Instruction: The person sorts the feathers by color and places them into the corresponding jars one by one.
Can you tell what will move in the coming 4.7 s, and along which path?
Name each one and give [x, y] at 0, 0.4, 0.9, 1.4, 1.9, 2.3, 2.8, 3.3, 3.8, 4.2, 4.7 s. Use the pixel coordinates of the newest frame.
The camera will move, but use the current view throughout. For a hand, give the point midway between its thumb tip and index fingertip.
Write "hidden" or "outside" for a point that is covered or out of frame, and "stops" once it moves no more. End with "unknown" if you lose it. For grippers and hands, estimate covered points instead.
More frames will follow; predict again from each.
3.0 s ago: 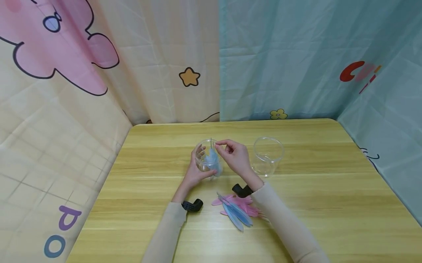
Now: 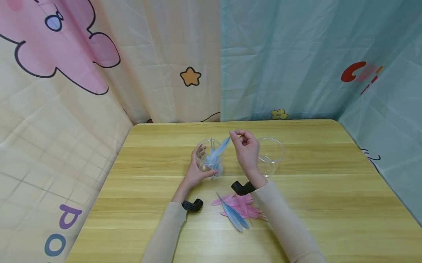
light blue feather: [220, 150] [213, 157] [213, 157] [213, 157] [213, 157] [213, 157] hidden hidden hidden hidden hidden
light blue feather: [237, 216] [237, 216] [237, 216] [237, 215] [237, 213] [230, 193] [221, 150] [216, 152] [215, 161] hidden hidden
right hand: [231, 134] [218, 139] [221, 187] [218, 202] [220, 198] [221, 179] [230, 136] [221, 138] [217, 148] [220, 169] [222, 200]

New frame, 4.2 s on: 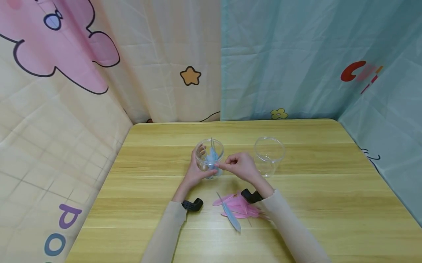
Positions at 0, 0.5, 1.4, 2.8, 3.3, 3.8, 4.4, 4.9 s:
light blue feather: [231, 218] [231, 218] [230, 219] [218, 176] [214, 149] stops
right hand: [220, 169] [222, 200] [219, 202] [218, 156] [224, 135] [226, 138] [273, 132] [274, 147]

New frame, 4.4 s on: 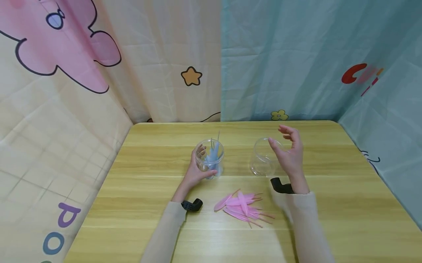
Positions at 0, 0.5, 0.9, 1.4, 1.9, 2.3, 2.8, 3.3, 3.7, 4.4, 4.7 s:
pink feather: [243, 203] [243, 203] [243, 203] [243, 203] [243, 203] hidden hidden hidden hidden [259, 141] [258, 147]
left hand: [207, 158] [207, 158] [207, 158] [208, 157] [197, 151] [250, 201] [251, 229] [251, 225] [255, 220] [253, 130] [254, 134]
right hand: [274, 134] [274, 148] [269, 156] stops

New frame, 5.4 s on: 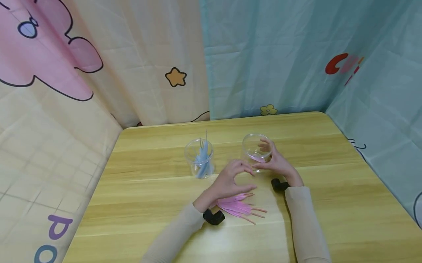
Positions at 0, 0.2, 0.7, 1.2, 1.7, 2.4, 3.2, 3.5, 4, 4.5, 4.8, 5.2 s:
pink feather: [236, 207] [239, 207] [246, 209] [244, 208] [237, 200] [244, 149] [251, 158] stops
left hand: [254, 183] [258, 210] [255, 215] [255, 214] [257, 202] [244, 138] [243, 133] [242, 145] [254, 195] [251, 195] [252, 194] [254, 187]

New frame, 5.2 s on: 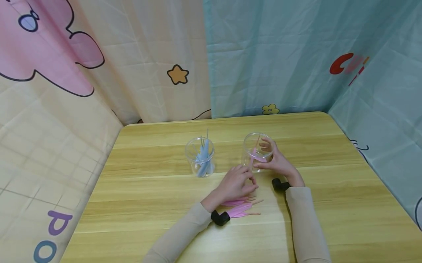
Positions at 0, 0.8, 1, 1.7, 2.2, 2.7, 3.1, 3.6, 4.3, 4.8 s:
pink feather: [239, 189] [250, 142] [253, 140] [254, 162] [254, 162] [254, 162] [254, 162] [254, 162] hidden hidden
pink feather: hidden [236, 200] [236, 200] [236, 200] hidden hidden hidden [237, 198] [242, 182] [253, 156]
left hand: [255, 187] [245, 131] [246, 128] [250, 151] [256, 194] [251, 202] [251, 203] [254, 199] [259, 181] [250, 146]

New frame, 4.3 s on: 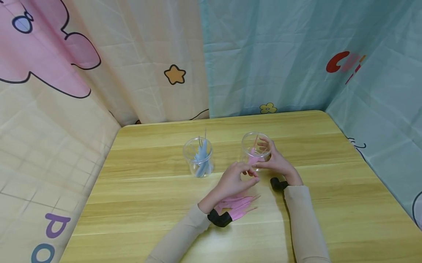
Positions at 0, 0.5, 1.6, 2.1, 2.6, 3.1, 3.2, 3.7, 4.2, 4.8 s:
pink feather: [241, 182] [251, 155] [249, 156] [249, 156] [249, 156] [249, 156] [249, 156] hidden hidden hidden
pink feather: [232, 201] [232, 201] [232, 201] [233, 200] [234, 200] [236, 183] [236, 179] [244, 141] [250, 148] [252, 157]
left hand: [258, 180] [248, 145] [253, 172] [249, 205] [249, 202] [252, 185] [253, 178] [246, 136] [252, 138] [246, 147]

